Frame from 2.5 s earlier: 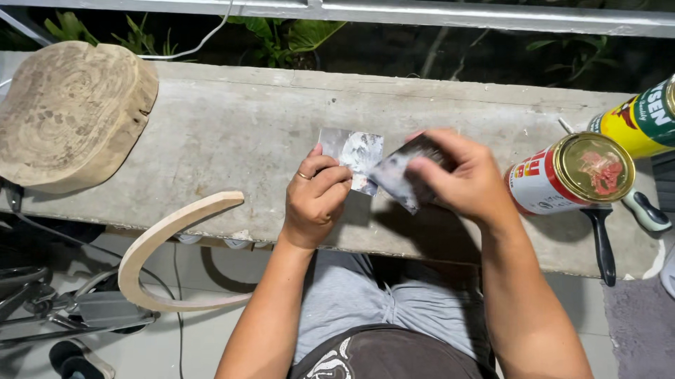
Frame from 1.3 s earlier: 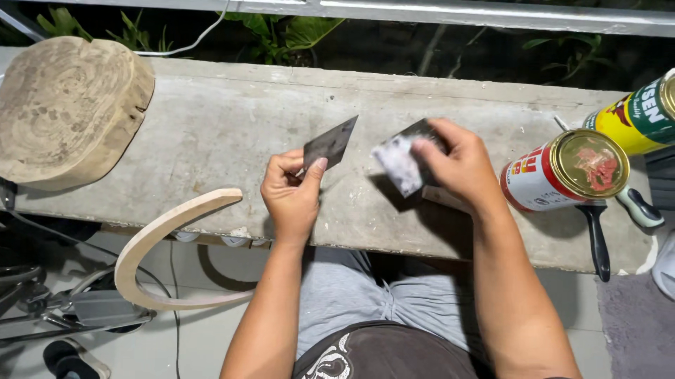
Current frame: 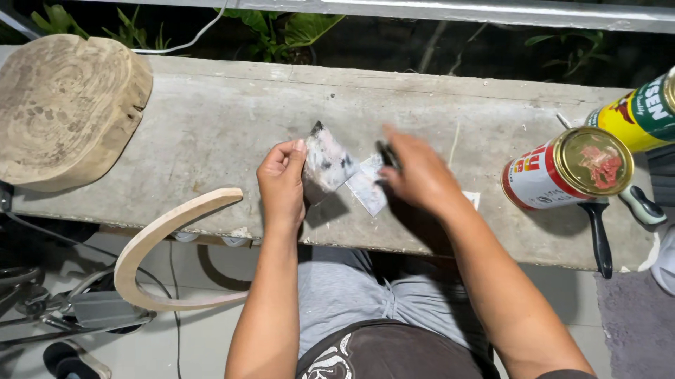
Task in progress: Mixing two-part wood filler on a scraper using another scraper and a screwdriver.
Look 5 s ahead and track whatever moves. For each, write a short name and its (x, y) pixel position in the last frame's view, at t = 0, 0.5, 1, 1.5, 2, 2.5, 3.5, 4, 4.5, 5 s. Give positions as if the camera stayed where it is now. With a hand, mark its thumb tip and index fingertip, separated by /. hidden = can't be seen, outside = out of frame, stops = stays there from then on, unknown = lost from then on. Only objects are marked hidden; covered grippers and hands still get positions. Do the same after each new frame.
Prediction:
putty-stained metal scraper: (325, 162) (297, 170) (332, 163) (381, 192) (492, 229) (498, 238) (539, 232) (519, 233) (474, 217) (471, 223)
putty-stained metal scraper: (373, 181) (371, 182) (387, 137) (427, 145) stops
gold can lid with red smear: (594, 161) (594, 161) (594, 161) (594, 161) (594, 161) (594, 161) (594, 163) outside (577, 248) (562, 250)
left hand: (298, 144)/(299, 143) (282, 169)/(275, 167) (308, 147)/(309, 149) (363, 173)/(362, 172) (480, 203)/(480, 202) (500, 217)/(505, 209) (543, 213)/(557, 207) (522, 209)/(532, 201) (462, 189)/(463, 186) (459, 195)/(459, 194)
right hand: (383, 176)/(385, 131) (375, 176)/(380, 157) (398, 130)/(410, 117) (469, 178)/(476, 160) (655, 275)/outside (627, 203)/outside (556, 195)/(594, 130) (648, 159)/outside (544, 257)/(603, 245) (525, 263)/(576, 218)

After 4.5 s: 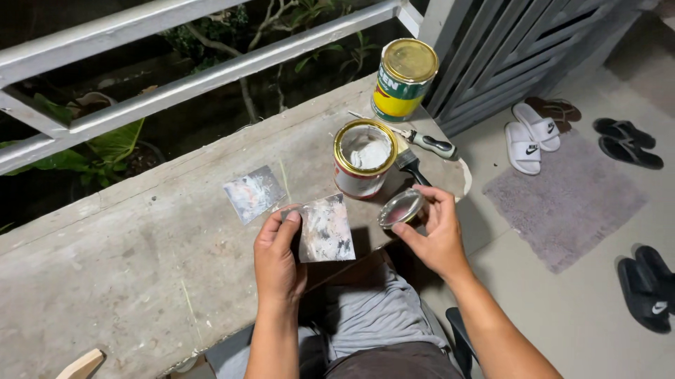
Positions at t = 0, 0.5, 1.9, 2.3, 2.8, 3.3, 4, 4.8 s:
putty-stained metal scraper: (320, 231) (322, 236) (322, 218) (323, 213) (331, 208) (318, 199) (324, 188) (329, 199)
screwdriver with pale green and black handle: (413, 137) (413, 137) (412, 138) (426, 138) (413, 145) (463, 142) (469, 155) (449, 180)
left hand: (295, 215)/(297, 211) (297, 221)/(299, 219) (303, 211)/(300, 200) (304, 207)/(301, 196) (313, 202)/(309, 182) (302, 195)/(299, 175) (307, 182)/(304, 163) (311, 192)/(312, 171)
right hand: (391, 227)/(422, 192) (384, 239)/(395, 182) (425, 142)/(441, 106) (452, 134)/(476, 109) (429, 144)/(455, 114) (501, 141)/(524, 122) (514, 148)/(519, 133) (471, 186)/(471, 166)

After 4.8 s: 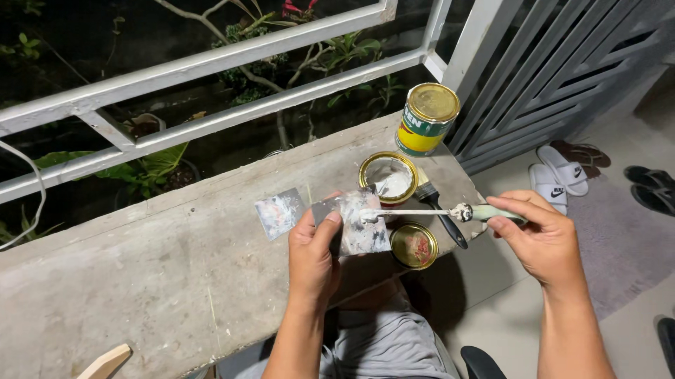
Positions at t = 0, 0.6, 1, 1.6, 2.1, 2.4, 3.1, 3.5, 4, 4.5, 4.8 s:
putty-stained metal scraper: (353, 222) (353, 224) (351, 230) (342, 230) (346, 231) (303, 244) (351, 268) (340, 257) (336, 258) (328, 256) (259, 259)
gold can lid with red smear: (413, 245) (413, 245) (413, 245) (413, 245) (413, 245) (413, 245) (415, 246) (407, 181) (387, 175) (378, 177) (389, 175)
screwdriver with pale green and black handle: (468, 213) (469, 224) (465, 222) (512, 205) (433, 171) (433, 182) stops
left hand: (337, 214)/(339, 195) (337, 215)/(338, 198) (335, 219)/(336, 200) (325, 223)/(328, 207) (330, 223)/(329, 214) (287, 238)/(287, 229) (338, 259)/(338, 251) (325, 250)/(325, 241) (320, 250)/(323, 237) (313, 249)/(314, 236) (240, 257)/(239, 248)
right hand: (490, 220)/(491, 201) (487, 234)/(490, 223) (481, 233)/(472, 222) (525, 219)/(510, 222) (436, 181)/(436, 168) (436, 216)/(433, 208) (402, 271)/(427, 219) (388, 206)/(429, 147) (379, 186)/(398, 133) (372, 193)/(366, 146) (307, 228)/(299, 213)

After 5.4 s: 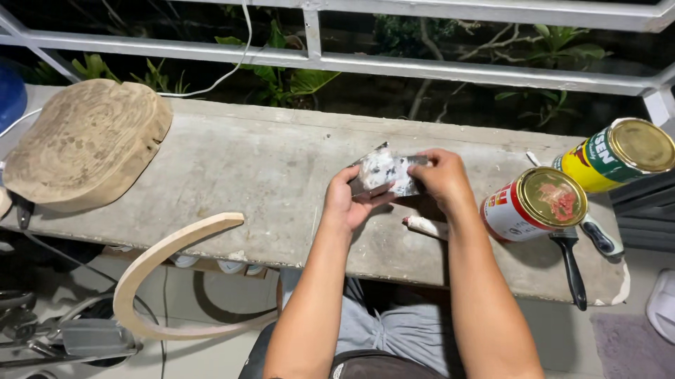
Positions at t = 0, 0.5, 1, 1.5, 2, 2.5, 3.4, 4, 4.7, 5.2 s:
putty-stained metal scraper: (371, 171) (355, 180) (380, 192) (477, 230) (470, 227) (473, 230) (474, 231) stops
putty-stained metal scraper: (406, 175) (422, 166) (501, 238) (646, 236) (621, 221) (617, 226) (615, 228) (604, 230) stops
left hand: (359, 165)/(365, 167) (340, 179)/(343, 177) (367, 190)/(369, 190) (466, 220)/(472, 224) (459, 218)/(465, 219) (462, 219)/(469, 222) (464, 220)/(470, 222) (464, 220)/(471, 222) stops
right hand: (409, 168)/(415, 158) (429, 177)/(433, 170) (507, 239)/(514, 225) (650, 238)/(658, 226) (634, 229)/(625, 210) (638, 234)/(620, 220) (629, 233)/(613, 223) (641, 248)/(609, 231) (640, 244)/(609, 229) (641, 243)/(613, 227)

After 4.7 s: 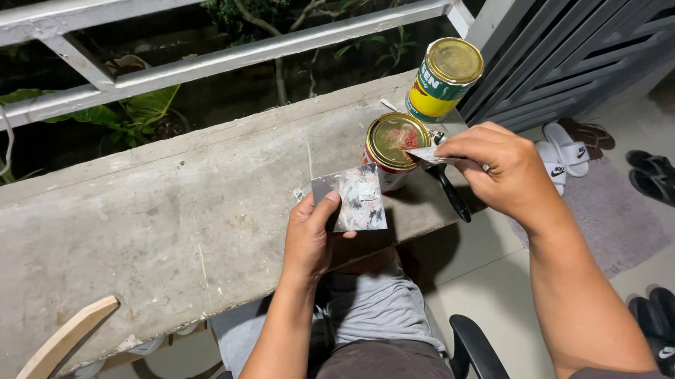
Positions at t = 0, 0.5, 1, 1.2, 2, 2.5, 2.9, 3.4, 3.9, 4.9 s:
putty-stained metal scraper: (436, 156) (436, 153) (432, 159) (431, 162) (433, 160) (456, 151) (459, 145) (437, 148) stops
right hand: (466, 156)/(438, 154) (466, 154)/(440, 151) (452, 160)/(433, 162) (446, 162)/(427, 165) (449, 162)/(431, 166) (465, 155)/(454, 141) (465, 142)/(467, 132) (441, 152)/(434, 139) (438, 151)/(429, 142) (442, 148)/(437, 135)

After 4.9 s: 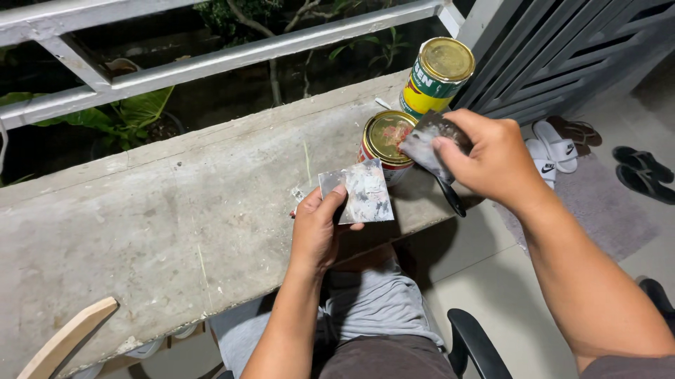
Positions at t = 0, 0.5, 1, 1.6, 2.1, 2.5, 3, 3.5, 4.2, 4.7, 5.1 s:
putty-stained metal scraper: (356, 193) (357, 187) (347, 188) (354, 187) (350, 195) (338, 207) (308, 238) (293, 280) (281, 293) stops
putty-stained metal scraper: (436, 145) (452, 152) (437, 148) (438, 177) (395, 201) (388, 211) (363, 236) (342, 270) (318, 286) (317, 282) (312, 283)
left hand: (345, 187)/(348, 192) (346, 181)/(349, 186) (335, 183)/(339, 186) (341, 184)/(350, 179) (337, 190)/(345, 185) (325, 200)/(333, 196) (296, 231)/(305, 228) (279, 271)/(285, 272) (267, 285)/(273, 282) stops
right hand: (440, 143)/(434, 130) (456, 143)/(455, 127) (433, 136)/(436, 122) (442, 174)/(447, 162) (420, 213)/(400, 202) (404, 227)/(388, 219) (386, 243)/(345, 238) (359, 276)/(327, 277) (332, 295)/(304, 299) (326, 291)/(301, 293) (324, 295)/(298, 297)

